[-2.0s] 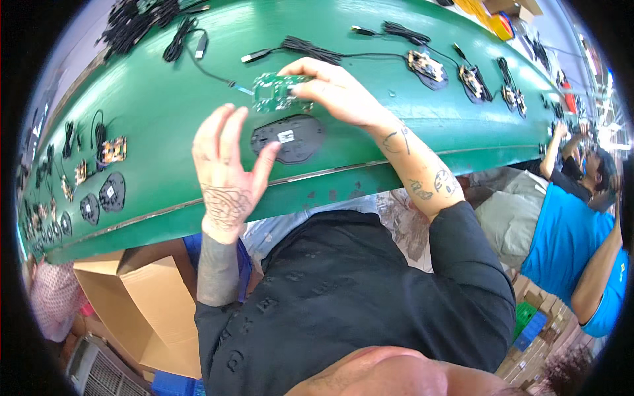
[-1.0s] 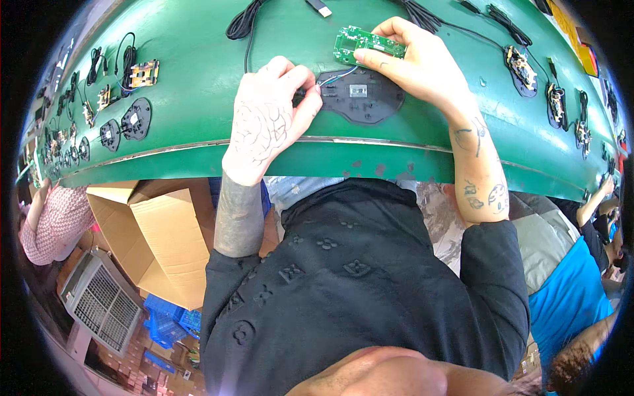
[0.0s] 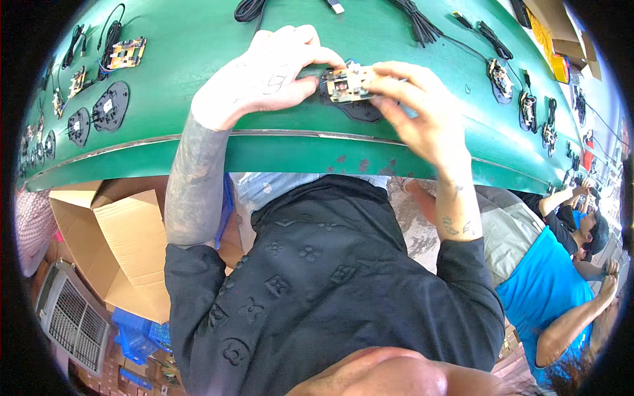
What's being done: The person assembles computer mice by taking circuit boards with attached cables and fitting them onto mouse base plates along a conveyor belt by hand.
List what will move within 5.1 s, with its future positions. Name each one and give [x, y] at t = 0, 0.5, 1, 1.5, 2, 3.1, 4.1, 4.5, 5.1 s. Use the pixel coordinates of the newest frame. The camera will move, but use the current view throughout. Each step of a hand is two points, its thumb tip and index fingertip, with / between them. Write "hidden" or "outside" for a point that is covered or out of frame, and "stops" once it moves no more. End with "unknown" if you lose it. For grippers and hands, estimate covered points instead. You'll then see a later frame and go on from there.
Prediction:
mouse circuit board with cable: [350, 84] [355, 91] [355, 92] [357, 90] [359, 89] [352, 86] [493, 79] stops
black mouse base plate: [359, 99] [364, 97] [367, 101] [367, 101] [370, 99] [360, 95] [492, 86] stops
mouse circuit board with cable: [126, 53] [126, 53] [126, 53] [126, 53] [126, 53] [126, 53] [222, 2] [380, 13] [378, 34]
black mouse base plate: [111, 107] [111, 107] [111, 107] [111, 107] [111, 107] [111, 107] [219, 78] [310, 75] [317, 75]
left hand: [309, 76]/[336, 61] [314, 89]/[335, 72] [314, 100]/[336, 70] [338, 104]/[346, 73] [339, 104]/[346, 72] [319, 93]/[322, 83] [220, 96]/[205, 69] [299, 98]/[311, 69] [313, 99]/[290, 38]
right hand: [376, 100]/[368, 81] [384, 116]/[362, 99] [388, 113]/[367, 96] [394, 113]/[370, 92] [385, 98]/[384, 81] [346, 112]/[339, 90] [260, 12]/outside [401, 12]/[386, 10] [346, 55]/[354, 34]

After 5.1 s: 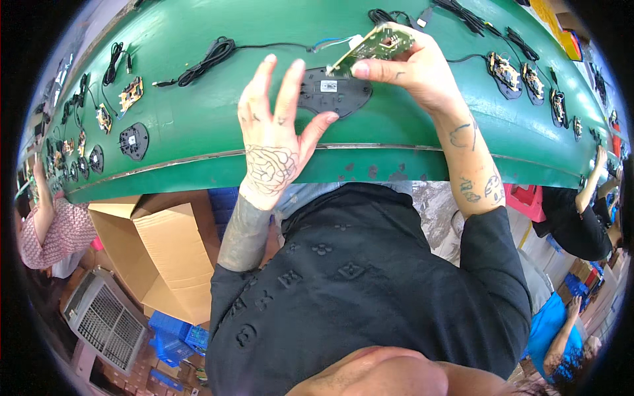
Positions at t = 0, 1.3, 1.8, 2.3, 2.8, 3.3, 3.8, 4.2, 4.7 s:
mouse circuit board with cable: [372, 50] [328, 41] [307, 85] [307, 91] [307, 90] [298, 86] [372, 93] [376, 89] [376, 74]
black mouse base plate: [332, 92] [332, 92] [332, 92] [334, 95] [334, 96] [328, 89] [392, 95] [393, 87] [377, 86]
left hand: [333, 114]/[300, 61] [294, 82]/[308, 65] [296, 81]/[313, 63] [298, 88]/[308, 72] [295, 101]/[303, 75] [309, 98]/[301, 72] [378, 100]/[368, 76] [379, 94]/[370, 70] [322, 100]/[320, 88]
right hand: [356, 70]/[361, 48] [346, 43]/[347, 21] [346, 80]/[343, 68] [353, 109]/[337, 98] [365, 101]/[344, 97] [347, 85]/[338, 70] [408, 78]/[406, 70] [406, 72]/[403, 64] [394, 81]/[392, 71]

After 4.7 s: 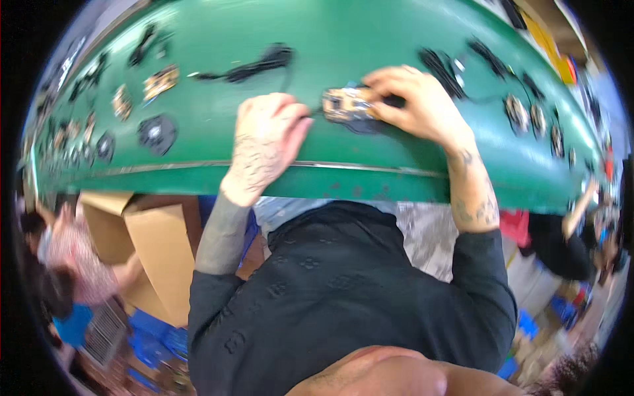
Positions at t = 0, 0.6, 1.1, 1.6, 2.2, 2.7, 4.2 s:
mouse circuit board with cable: [350, 104] [382, 112] [389, 114] [376, 112] [470, 61] [511, 109] [511, 109]
black mouse base plate: [359, 113] [368, 119] [373, 119] [360, 119] [166, 140] [236, 107] [517, 117]
mouse circuit board with cable: [160, 82] [160, 82] [160, 82] [160, 82] [160, 82] [189, 76] [395, 90]
black mouse base plate: [157, 134] [157, 134] [157, 134] [157, 134] [188, 126] [237, 106] [369, 131]
left hand: [305, 123]/[303, 111] [319, 120]/[318, 112] [326, 106]/[320, 105] [332, 115]/[316, 102] [164, 133]/[152, 124] [235, 134]/[216, 110] [328, 98]/[316, 92]
right hand: [377, 107]/[377, 97] [388, 111]/[388, 104] [394, 113]/[394, 107] [355, 129]/[350, 108] [466, 63]/[473, 49] [221, 68]/[206, 50] [383, 100]/[379, 55]

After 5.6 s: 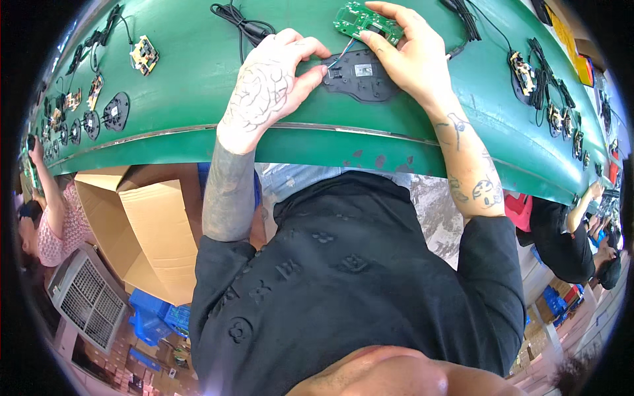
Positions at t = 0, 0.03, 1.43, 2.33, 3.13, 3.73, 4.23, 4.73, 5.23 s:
mouse circuit board with cable: [369, 25] [367, 25] [368, 70] [348, 72] [349, 72] [353, 74] [358, 74] [353, 67] [474, 46]
black mouse base plate: [362, 75] [362, 75] [373, 80] [358, 81] [361, 82] [365, 83] [369, 84] [361, 76] [477, 58]
left hand: [322, 70]/[323, 54] [322, 71]/[324, 54] [333, 85]/[346, 61] [334, 90]/[332, 58] [340, 90]/[337, 58] [308, 82]/[305, 75] [317, 75]/[313, 69] [324, 77]/[320, 73] [259, 52]/[246, 28]
right hand: [370, 31]/[375, 7] [369, 32]/[375, 5] [402, 86]/[385, 69] [379, 90]/[363, 74] [376, 77]/[378, 69] [377, 84]/[371, 63] [376, 84]/[373, 69] [349, 94]/[338, 69] [462, 42]/[467, 33]

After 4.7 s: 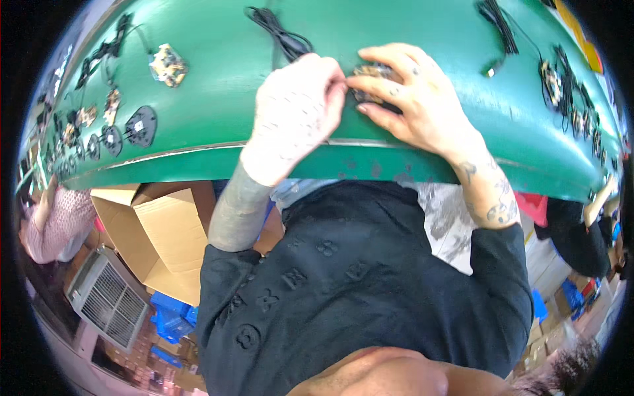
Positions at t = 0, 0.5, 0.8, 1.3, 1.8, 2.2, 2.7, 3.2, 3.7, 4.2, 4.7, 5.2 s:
mouse circuit board with cable: [372, 82] [495, 50] [512, 73] stops
black mouse base plate: [380, 90] [498, 63] [513, 84] stops
mouse circuit board with cable: [167, 65] [167, 65] [167, 65] [205, 46] [398, 13] [363, 48] [315, 41] [305, 36] [288, 88] [299, 91] stops
black mouse base plate: [141, 127] [141, 127] [154, 123] [256, 92] [318, 87] [321, 88] [321, 88] [321, 88] [321, 88] [329, 91] [319, 92] [320, 95]
left hand: [341, 89]/[337, 86] [270, 67]/[253, 44] [150, 137]/[134, 118] [265, 111]/[247, 88] [325, 116]/[319, 82] [333, 74]/[319, 31] [276, 83]/[267, 85] [284, 83]/[286, 69] [278, 83]/[293, 64] [285, 98]/[293, 76] [292, 99]/[290, 70] [300, 102]/[297, 75]
right hand: [369, 107]/[356, 82] [482, 44]/[487, 33] [402, 31]/[398, 1] [220, 62]/[208, 36] outside [361, 57]/[357, 49] [326, 47]/[334, 19] [319, 41]/[327, 10] [337, 91]/[319, 80] [360, 98]/[333, 89] [348, 96]/[321, 87] [347, 101]/[325, 89]

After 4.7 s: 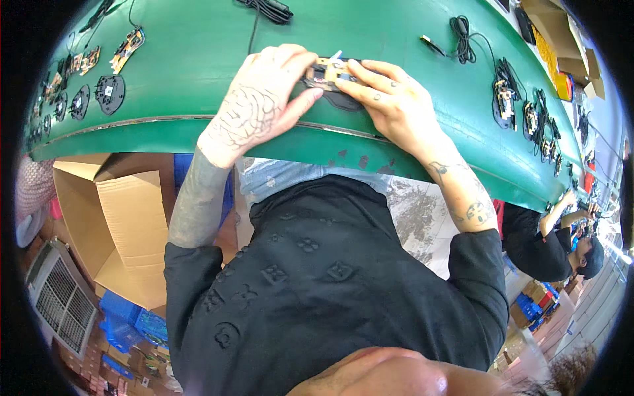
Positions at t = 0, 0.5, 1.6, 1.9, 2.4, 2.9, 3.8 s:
mouse circuit board with cable: [332, 74] [332, 81] [341, 81] [342, 81] [344, 83] [344, 83] [338, 81]
black mouse base plate: [342, 86] [342, 89] [350, 90] [350, 91] [353, 93] [356, 93] [350, 55]
left hand: [310, 88]/[318, 59] [318, 93]/[322, 66] [330, 96]/[328, 68] [329, 94]/[332, 67] [330, 97]/[332, 69] [320, 105]/[334, 79] [332, 41]/[327, 45]
right hand: [362, 97]/[341, 83] [361, 101]/[345, 85] [363, 90]/[367, 81] [361, 86]/[366, 78] [365, 90]/[369, 80] [377, 66]/[377, 49] [360, 63]/[361, 53]

